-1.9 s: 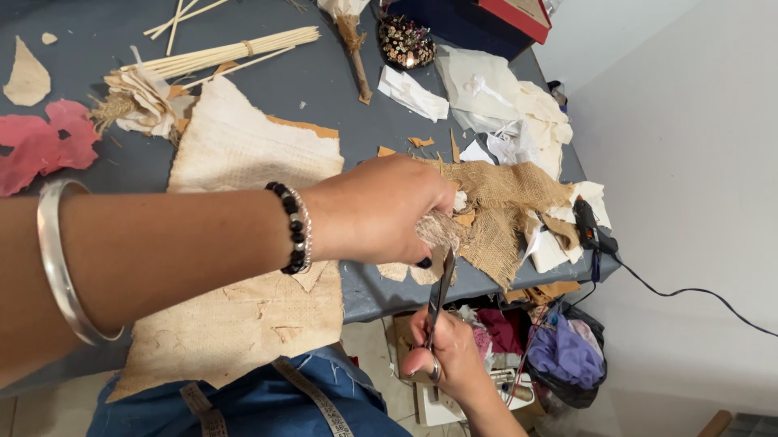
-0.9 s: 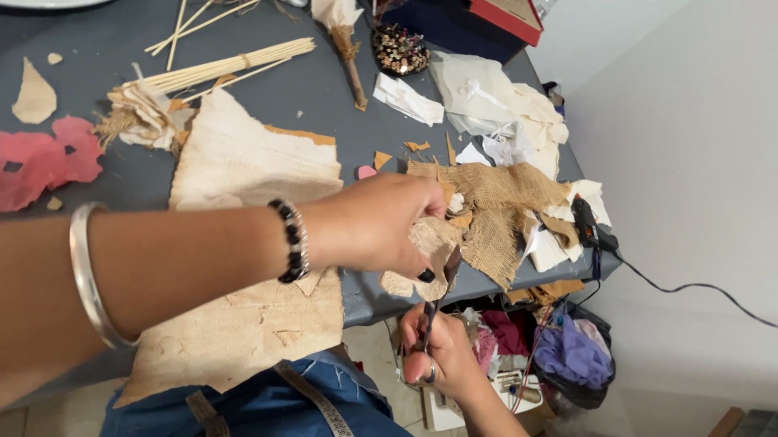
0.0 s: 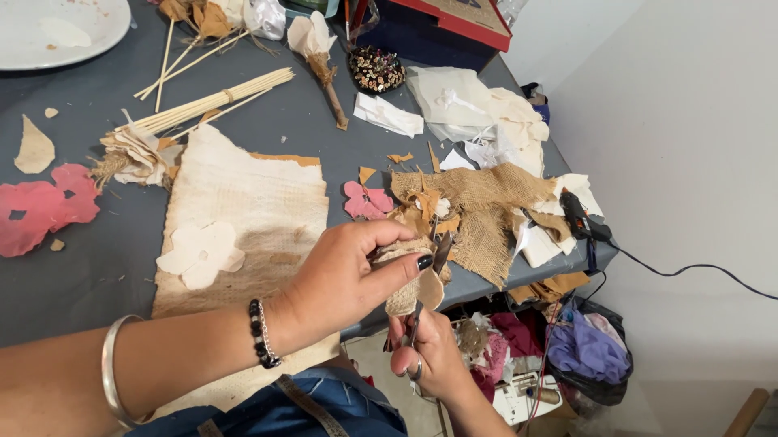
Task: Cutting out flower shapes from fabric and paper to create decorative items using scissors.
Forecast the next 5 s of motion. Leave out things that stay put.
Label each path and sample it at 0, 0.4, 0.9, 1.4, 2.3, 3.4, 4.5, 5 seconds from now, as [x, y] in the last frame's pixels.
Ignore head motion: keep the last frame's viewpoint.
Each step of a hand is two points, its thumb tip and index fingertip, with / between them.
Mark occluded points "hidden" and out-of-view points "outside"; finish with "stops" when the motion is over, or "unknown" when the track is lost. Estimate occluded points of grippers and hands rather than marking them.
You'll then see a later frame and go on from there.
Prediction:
metal scissors: [422, 297] [424, 295] [429, 290] [427, 291] [429, 292] [430, 286] [426, 281] [424, 273]
beige fabric flower cutout: [411, 277] [404, 277] [390, 271] [388, 278] [381, 258] [383, 249] [406, 251] [392, 247]
left hand: [420, 260]/[419, 247] [417, 260]/[420, 253] [408, 258]/[376, 250] [407, 268]/[393, 267] [395, 260]/[396, 243] [397, 228]/[368, 205] [417, 234]/[417, 239] [410, 230]/[417, 228]
right hand: [404, 361]/[398, 340] [399, 354]/[413, 338] [420, 356]/[420, 332] [414, 355]/[421, 332] [418, 357]/[429, 334] [418, 355]/[436, 334] [409, 337]/[412, 326] [404, 330]/[419, 321]

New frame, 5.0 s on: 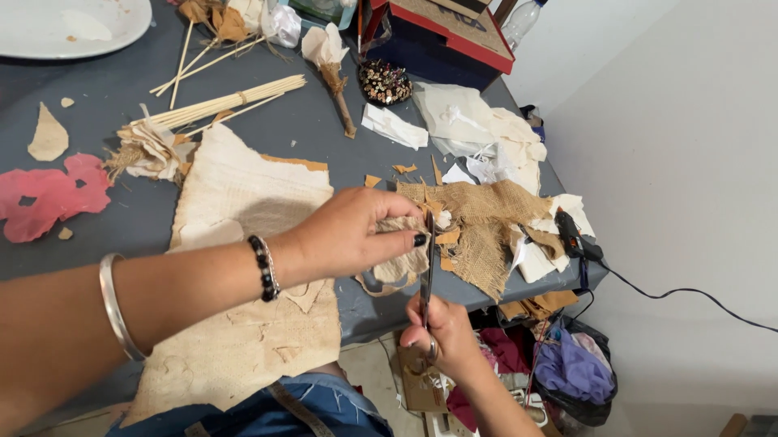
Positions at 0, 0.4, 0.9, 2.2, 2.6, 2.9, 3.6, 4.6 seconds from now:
metal scissors: [427, 279] [478, 276] [464, 358] [340, 409] [340, 406] [339, 402] [347, 392] [341, 371]
beige fabric flower cutout: [400, 251] [384, 301] [367, 393] [304, 375] [302, 371] [300, 362] [291, 370] [313, 340]
left hand: [419, 236]/[424, 234] [392, 305]/[399, 280] [360, 427]/[360, 353] [317, 394]/[296, 349] [312, 390]/[295, 347] [309, 387]/[299, 339] [316, 396]/[313, 353] [329, 348]/[303, 354]
right hand: [405, 335]/[419, 327] [417, 339]/[416, 313] [394, 387]/[404, 374] outside outside outside outside outside/[323, 417]

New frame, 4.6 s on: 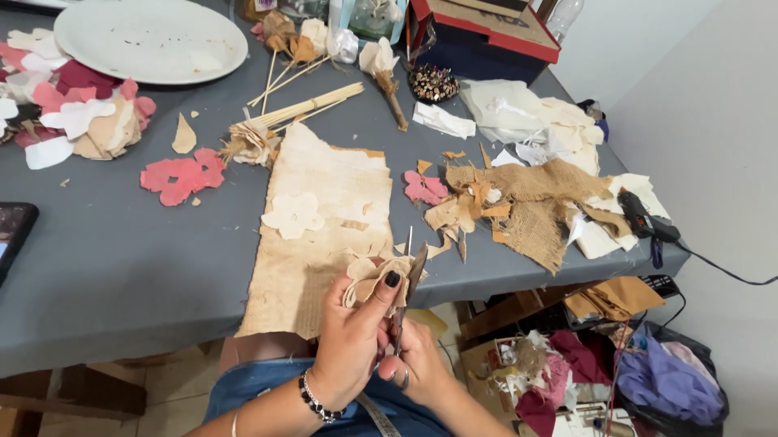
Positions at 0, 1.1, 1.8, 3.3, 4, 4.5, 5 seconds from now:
metal scissors: [402, 303] [426, 307] [427, 305] [425, 312] [440, 281] [449, 291] [476, 255]
beige fabric flower cutout: [378, 277] [402, 275] [402, 278] [402, 268] [414, 277] [421, 261] [448, 214]
left hand: [391, 281]/[370, 290] [410, 277]/[385, 281] [412, 286]/[377, 266] [418, 282]/[381, 287] [416, 275]/[413, 260] [428, 256]/[431, 247] [460, 217]/[468, 200]
right hand: [391, 370]/[388, 349] [422, 372]/[402, 348] [419, 368]/[413, 344] [406, 361]/[415, 345] [413, 353]/[412, 340] [427, 345]/[436, 335] [457, 306]/[468, 302]

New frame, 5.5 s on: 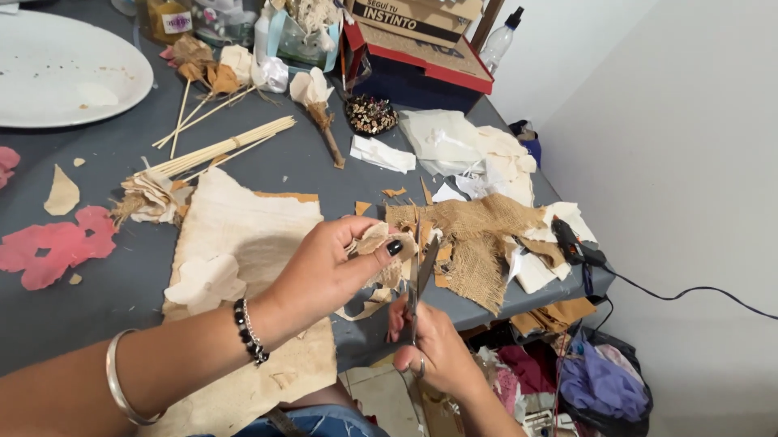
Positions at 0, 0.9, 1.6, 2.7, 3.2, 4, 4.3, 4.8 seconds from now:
metal scissors: [415, 295] [403, 296] [369, 232] [78, 189] outside [112, 203] [120, 200] [165, 231]
beige fabric flower cutout: [384, 252] [378, 261] [293, 275] outside outside [59, 322] [60, 313] [68, 321]
beige fabric flower with center hole: hidden hidden hidden [91, 306] [1, 326] stops
left hand: [394, 252]/[401, 235] [374, 264]/[385, 241] [286, 218]/[309, 266] outside outside [30, 348]/outside [43, 354]/[17, 315] [53, 346]/[35, 302]
right hand: [407, 357]/[395, 331] [388, 350]/[398, 340] [316, 252]/[335, 233] [73, 281]/[94, 253] outside [74, 330]/[118, 290] [71, 311]/[119, 283] [103, 335]/[140, 290]

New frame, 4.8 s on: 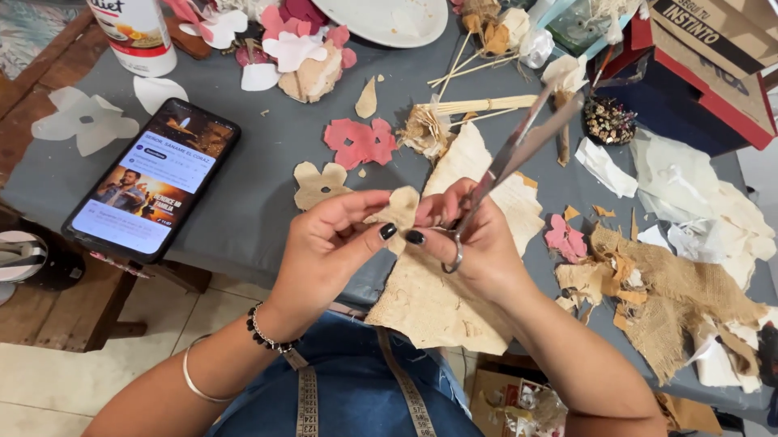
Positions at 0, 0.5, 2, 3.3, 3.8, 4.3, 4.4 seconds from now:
metal scissors: [491, 180] [480, 157] [480, 298] [690, 323] [620, 278] [612, 311] [631, 316]
beige fabric flower cutout: [399, 216] [395, 238] [454, 282] [577, 301] [494, 266] [358, 248] [337, 207]
left hand: [392, 231]/[386, 192] [374, 236]/[392, 245] [444, 296]/[463, 286] [567, 296]/[574, 284] [458, 265]/[481, 249] [330, 244]/[347, 241] [322, 199]/[320, 204]
right hand: [414, 237]/[445, 215] [407, 241]/[429, 215] [460, 353]/[503, 295] [592, 320]/[619, 313] [524, 281]/[556, 280] [523, 318]/[547, 311] [550, 301]/[572, 303]

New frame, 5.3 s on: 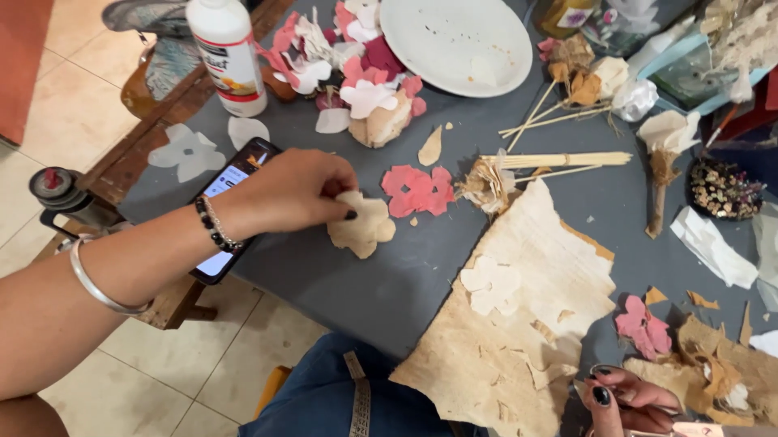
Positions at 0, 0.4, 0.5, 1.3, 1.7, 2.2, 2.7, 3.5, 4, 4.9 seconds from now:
metal scissors: [693, 431] [752, 432] [750, 411] [643, 228] [571, 242] [569, 241] [577, 243] [578, 248] [577, 246] [664, 251]
beige fabric flower cutout: [361, 223] [370, 159] [406, 169] [561, 206] [548, 201] [544, 204] [546, 202] [548, 207] [542, 202] [546, 244]
left hand: [348, 211]/[350, 204] [352, 148]/[362, 149] [380, 152]/[387, 159] [576, 207]/[571, 210] [552, 205]/[544, 211] [555, 206]/[546, 212] [557, 204]/[548, 211] [553, 206]/[546, 208] [557, 201]/[545, 206] [548, 260]/[565, 228]
right hand: [602, 378]/[625, 392] [635, 379]/[647, 374] [639, 389]/[655, 363] [604, 291]/[569, 232] [534, 319]/[528, 269] [527, 306]/[534, 275] [527, 297]/[541, 282] [541, 319]/[545, 286] [529, 303]/[547, 286] [565, 260]/[594, 255]

